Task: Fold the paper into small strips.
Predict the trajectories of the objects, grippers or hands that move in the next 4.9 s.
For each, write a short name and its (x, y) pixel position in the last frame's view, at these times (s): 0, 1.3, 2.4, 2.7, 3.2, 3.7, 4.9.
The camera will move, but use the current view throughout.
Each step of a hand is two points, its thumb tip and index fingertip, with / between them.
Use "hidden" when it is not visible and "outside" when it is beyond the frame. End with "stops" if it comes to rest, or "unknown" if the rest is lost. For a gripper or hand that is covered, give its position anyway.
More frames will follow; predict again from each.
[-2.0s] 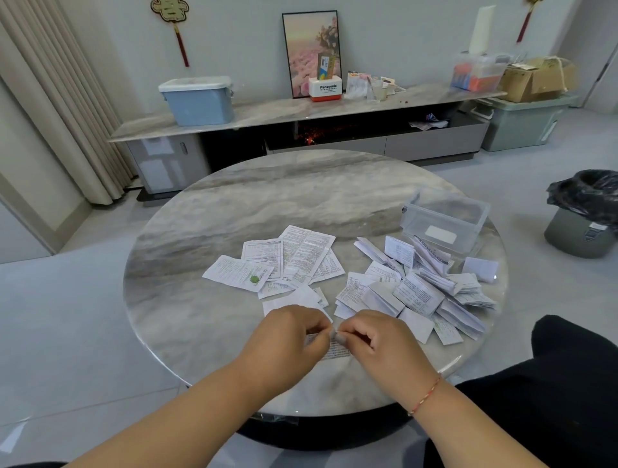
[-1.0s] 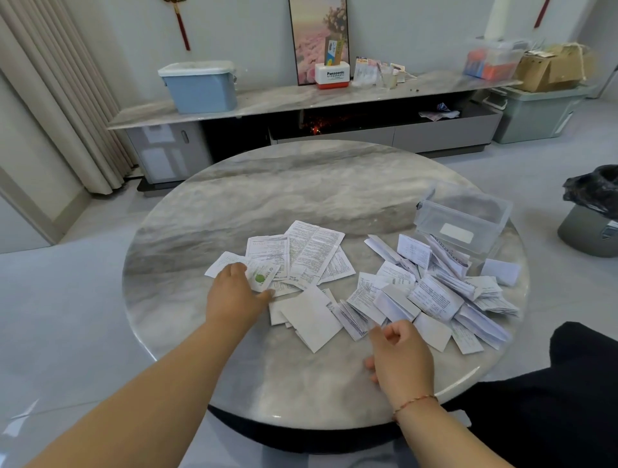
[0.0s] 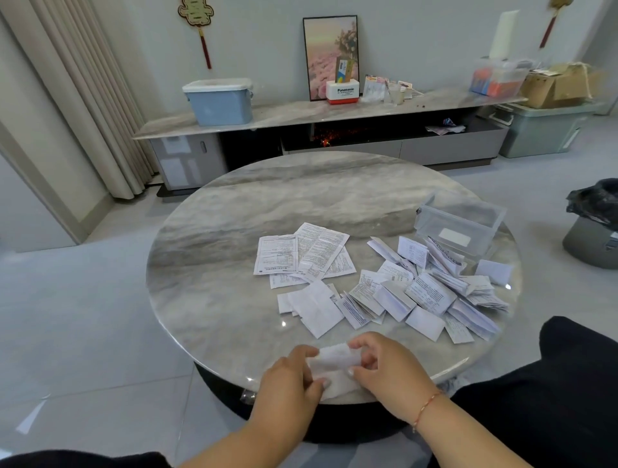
leaflet with green logo: (334, 370) (330, 383) (349, 323) (355, 332) (347, 318) (353, 305) (360, 309)
long printed leaflet: (320, 251) (320, 251) (320, 251) (320, 251) (321, 248) (318, 242) (319, 360)
left hand: (327, 371)/(319, 342) (321, 384)/(321, 387) (336, 303)/(335, 308) (347, 318)/(342, 305) (316, 275)/(313, 281) (300, 260)/(301, 270) (326, 441)/(316, 383)
right hand: (345, 368)/(344, 347) (332, 381)/(330, 382) (357, 356)/(364, 357) (360, 351)/(366, 335) (358, 341)/(356, 333) (358, 323)/(357, 317) (348, 373)/(358, 359)

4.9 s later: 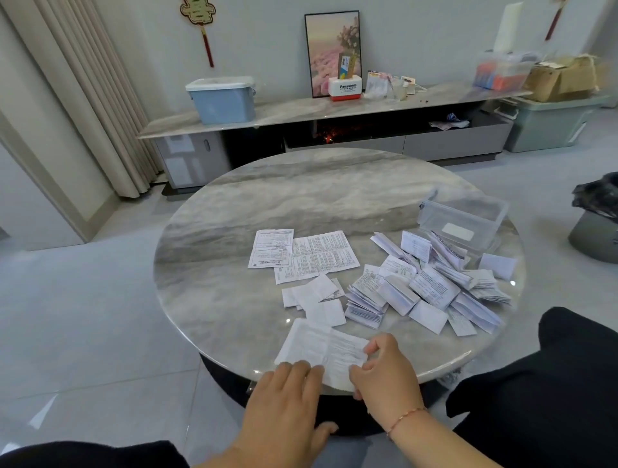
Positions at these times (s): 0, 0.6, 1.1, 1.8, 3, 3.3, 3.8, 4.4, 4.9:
long printed leaflet: (323, 352) (337, 354) (338, 355) (333, 353) (324, 314) (321, 312) (321, 311) (318, 305) (320, 305)
small printed leaflet: (271, 248) (271, 248) (271, 248) (271, 248) (271, 248) (273, 245) (267, 241) (280, 268) (330, 348)
left hand: (331, 430)/(320, 374) (320, 373)/(309, 382) (343, 414)/(342, 376) (320, 380)/(323, 377) (310, 308)/(307, 307) (281, 270)/(273, 255) (256, 256)/(259, 257) (251, 266)/(255, 271) (313, 376)/(321, 380)
right hand: (352, 365)/(362, 351) (349, 370)/(348, 349) (333, 377)/(357, 335) (327, 360)/(342, 335) (341, 344)/(346, 326) (342, 339)/(348, 323) (313, 353)/(313, 314) (315, 343)/(312, 296) (349, 364)/(337, 348)

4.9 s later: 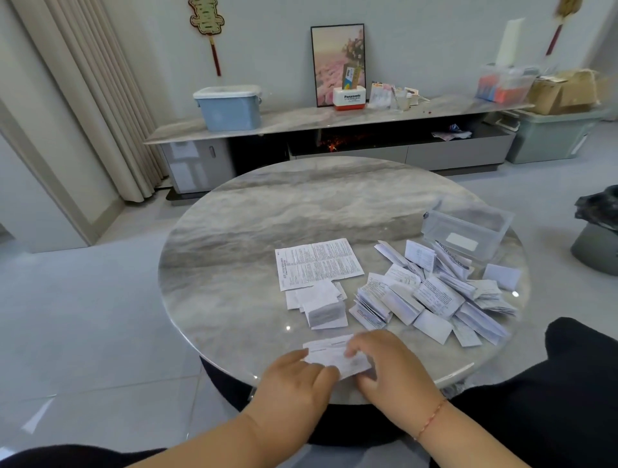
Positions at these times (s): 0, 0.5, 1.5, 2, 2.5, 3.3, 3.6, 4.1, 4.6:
small printed leaflet: (336, 356) (342, 346) (340, 367) (339, 358) (326, 306) (328, 320) (327, 321) (325, 323) (319, 299)
large printed leaflet: (318, 263) (318, 263) (318, 263) (318, 263) (318, 263) (318, 263) (318, 263) (318, 260) (306, 253)
left hand: (318, 384)/(325, 388) (327, 397)/(334, 354) (335, 403)/(333, 387) (324, 344)/(323, 361) (309, 304)/(309, 299) (312, 319)/(318, 314) (313, 311)/(316, 300) (295, 284)/(290, 268) (273, 266)/(272, 269)
right hand: (354, 373)/(342, 357) (347, 351)/(362, 321) (346, 363)/(350, 339) (352, 345)/(346, 352) (352, 332)/(351, 344) (342, 338)/(334, 339) (342, 335)/(333, 333) (339, 335)/(327, 329) (316, 357)/(313, 331)

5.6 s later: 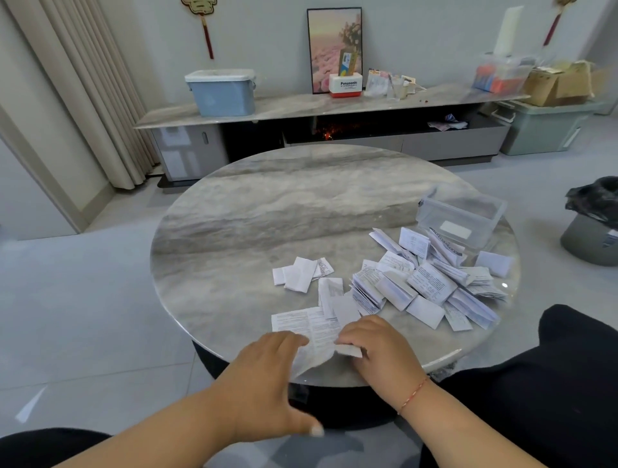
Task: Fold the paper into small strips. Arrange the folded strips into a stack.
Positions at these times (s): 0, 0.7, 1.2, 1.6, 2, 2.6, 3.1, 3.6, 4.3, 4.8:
small printed leaflet: (346, 309) (346, 309) (346, 309) (346, 309) (346, 309) (346, 309) (346, 309) (346, 309) (340, 273) (286, 272)
large printed leaflet: (309, 335) (305, 342) (310, 352) (337, 348) (341, 342) (337, 349) (334, 350) (341, 334) (276, 311) (292, 333)
left hand: (325, 420)/(313, 335) (304, 404)/(306, 370) (310, 385)/(301, 384) (310, 365)/(316, 359) (311, 355)/(313, 326) (325, 368)/(321, 366) (338, 360)/(316, 335) (318, 330)/(326, 327) (271, 282)/(293, 282) (274, 285)/(309, 295)
right hand: (353, 355)/(335, 350) (326, 340)/(317, 333) (327, 326)/(315, 318) (343, 392)/(333, 336) (349, 353)/(360, 330) (344, 359)/(346, 354) (334, 354)/(333, 324) (340, 336)/(357, 342) (342, 325)/(347, 302) (312, 312)/(310, 315)

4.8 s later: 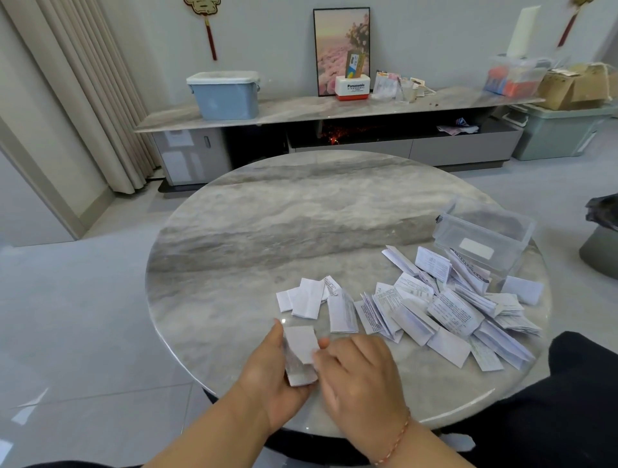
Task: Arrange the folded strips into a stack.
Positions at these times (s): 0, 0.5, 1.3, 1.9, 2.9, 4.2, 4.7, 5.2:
long printed leaflet: (342, 313) (337, 312) (311, 321) (337, 320) (307, 369) (313, 356) (328, 354) (341, 372)
small printed leaflet: (302, 345) (296, 351) (291, 354) (286, 355) hidden hidden hidden hidden
large printed leaflet: (300, 372) (299, 369) (295, 360) (289, 376) hidden hidden hidden hidden
folded white paper strip: (413, 321) hidden hidden hidden hidden (418, 325) (412, 307) (349, 337)
left hand: (280, 317)/(319, 329) (290, 322)/(316, 325) (267, 303)/(310, 305) (282, 310)/(302, 320) (294, 304)/(342, 337) (321, 319)/(338, 329) (331, 313)/(350, 325) (355, 320)/(379, 317)
right hand: (324, 353)/(321, 356) (342, 336)/(354, 324) (342, 319)/(369, 345) (338, 305)/(338, 287) (302, 351)/(313, 348) (411, 307)/(417, 304) (420, 282)/(426, 302) (357, 330)/(355, 314)

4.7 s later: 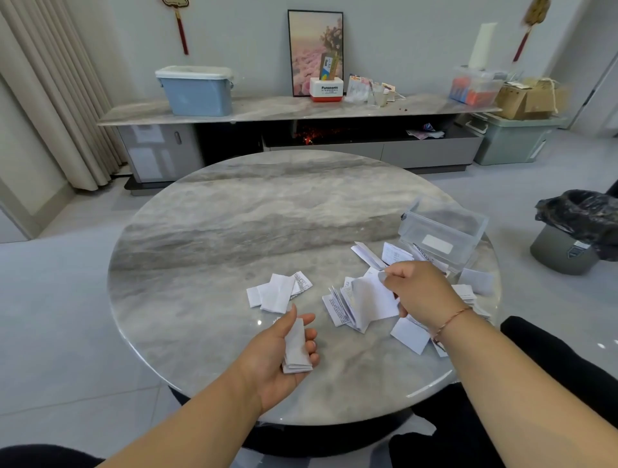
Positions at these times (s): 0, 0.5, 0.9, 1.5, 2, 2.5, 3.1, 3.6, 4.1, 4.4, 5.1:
leaflet with green logo: (344, 308) (344, 308) (344, 308) (344, 308) (344, 308) (344, 308) (344, 308) (340, 310) (338, 312) (339, 303) (307, 288)
long printed leaflet: (296, 345) (307, 361) hidden hidden hidden hidden hidden hidden hidden hidden hidden
folded white paper strip: (375, 297) (315, 327) (298, 340) (292, 345) (295, 347) (291, 341) (292, 342) hidden hidden hidden hidden
folded printed paper strip: (355, 305) (355, 305) (355, 305) (352, 310) (349, 307) (349, 313) (358, 306) (298, 312) (277, 337) (283, 340) (262, 346)
left hand: (299, 305)/(317, 317) (321, 310)/(343, 306) (306, 317)/(321, 307) (302, 315)/(312, 308) (305, 316)/(316, 311) (286, 300)/(307, 307) (285, 299)/(309, 308) (274, 283)/(318, 288) (276, 299)/(289, 303) (289, 299)/(295, 304) (269, 313)/(268, 315)
right hand: (382, 274)/(388, 292) (323, 320)/(321, 305) (372, 269)/(366, 253) (347, 296)/(352, 287) (326, 313)/(366, 290) (359, 283)/(349, 290) (368, 302)/(373, 305) (296, 321)/(296, 325) (335, 317)/(349, 317) (350, 293)/(349, 308) (321, 291)/(319, 284)

